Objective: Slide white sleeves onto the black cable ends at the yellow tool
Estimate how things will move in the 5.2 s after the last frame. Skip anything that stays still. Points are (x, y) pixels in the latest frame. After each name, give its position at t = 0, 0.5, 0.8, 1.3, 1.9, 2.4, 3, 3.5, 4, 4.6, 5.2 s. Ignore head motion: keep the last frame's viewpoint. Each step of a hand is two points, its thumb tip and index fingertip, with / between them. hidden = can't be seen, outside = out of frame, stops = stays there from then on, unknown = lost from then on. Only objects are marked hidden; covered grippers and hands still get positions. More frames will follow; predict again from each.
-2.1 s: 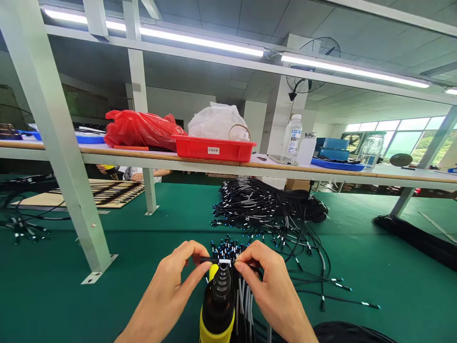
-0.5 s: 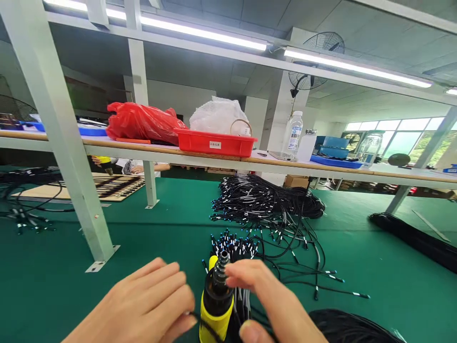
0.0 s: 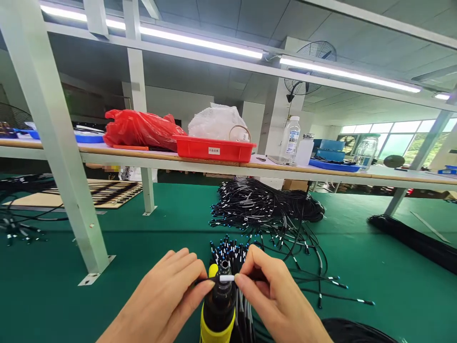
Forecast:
black cable with white sleeve: (226, 278) (226, 268) (226, 263) stops
left hand: (210, 287)/(207, 285) (212, 259)/(194, 284) (213, 250)/(195, 276) (217, 251)/(200, 273) (217, 255)/(204, 269) (213, 258)/(203, 268) (214, 252)/(197, 276) (214, 255)/(205, 267) (210, 253)/(197, 278) stops
right hand: (239, 274)/(246, 288) (237, 266)/(245, 277) (238, 261)/(244, 273) (238, 261)/(246, 272) (240, 260)/(243, 270) (239, 261)/(240, 268) (243, 262)/(239, 273) (243, 263)/(238, 270) (241, 260)/(237, 274) (242, 262)/(239, 275) (243, 264)/(238, 277)

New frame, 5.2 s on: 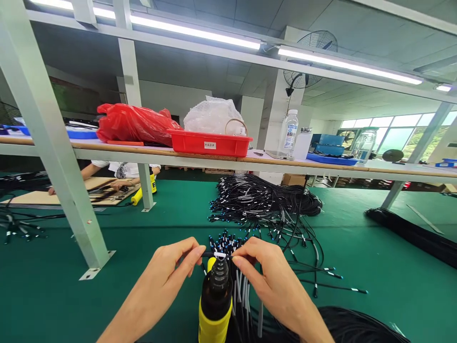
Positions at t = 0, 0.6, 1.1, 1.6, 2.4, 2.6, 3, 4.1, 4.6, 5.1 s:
left hand: (205, 245)/(194, 272) (206, 249)/(202, 259) (204, 245)/(195, 266) (203, 245)/(189, 276) (207, 249)/(200, 268) (207, 252)/(203, 262) (206, 250)/(201, 266) outside unknown
right hand: (238, 257)/(233, 269) (239, 254)/(235, 263) (236, 251)/(234, 269) (236, 252)/(235, 275) (236, 251)/(240, 270) (236, 255)/(238, 268) (236, 257)/(238, 268) (272, 267)/(271, 260) (279, 253)/(276, 248) (227, 309)/(220, 301)

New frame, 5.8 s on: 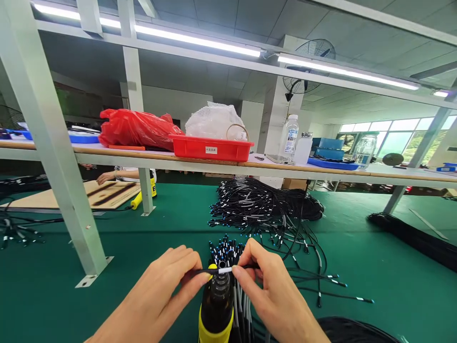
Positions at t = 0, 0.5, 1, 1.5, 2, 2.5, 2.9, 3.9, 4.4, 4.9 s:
black cable with white sleeve: (225, 271) (223, 263) stops
left hand: (206, 275)/(199, 284) (209, 255)/(192, 279) (212, 255)/(194, 280) (210, 256)/(195, 278) (212, 255)/(201, 274) (211, 252)/(192, 278) (213, 254)/(198, 276) (211, 254)/(201, 276) (211, 258)/(205, 270) (206, 256)/(199, 274)

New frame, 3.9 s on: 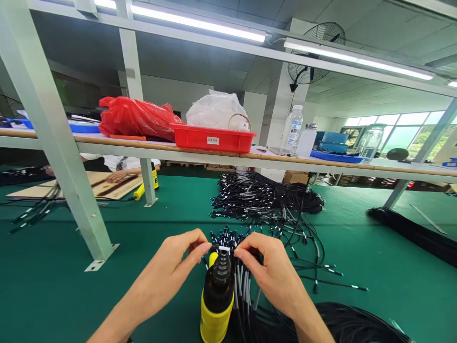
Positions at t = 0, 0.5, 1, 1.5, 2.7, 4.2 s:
black cable with white sleeve: (224, 249) (225, 248) (224, 248) (224, 251) (224, 250) (225, 266)
left hand: (212, 240)/(203, 261) (213, 245)/(207, 255) (208, 243)/(201, 259) (210, 240)/(195, 269) (212, 245)/(209, 252) (209, 263)/(201, 282)
right hand: (239, 249)/(237, 260) (240, 250)/(237, 258) (237, 249)/(238, 262) (238, 243)/(242, 268) (238, 249)/(239, 265) (240, 262)/(244, 280)

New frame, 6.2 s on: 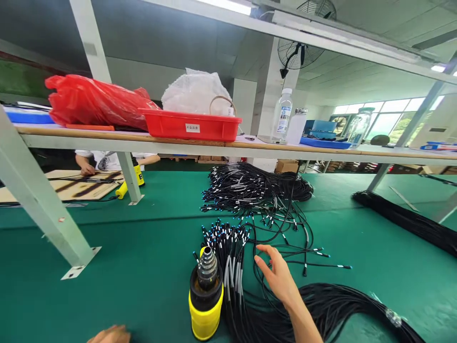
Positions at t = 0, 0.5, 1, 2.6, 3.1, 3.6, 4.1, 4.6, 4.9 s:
black cable with white sleeve: hidden hidden (213, 310) hidden hidden (193, 305) (204, 260) (206, 249) (208, 249)
right hand: (257, 255)/(257, 248) (272, 251)/(268, 243) (215, 327)/(214, 321) unknown

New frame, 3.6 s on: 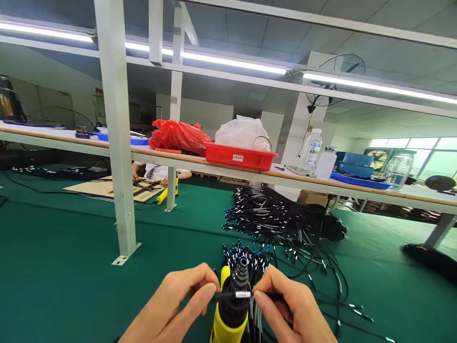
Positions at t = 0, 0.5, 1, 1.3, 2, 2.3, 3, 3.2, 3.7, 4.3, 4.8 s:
black cable with white sleeve: (242, 294) (249, 262) (248, 255) stops
right hand: (251, 290)/(261, 311) (259, 261)/(263, 273) (257, 255)/(261, 264) (258, 256)/(261, 263) (258, 260)/(262, 264) (258, 260)/(261, 265) (262, 256)/(261, 273) (261, 259)/(261, 273) stops

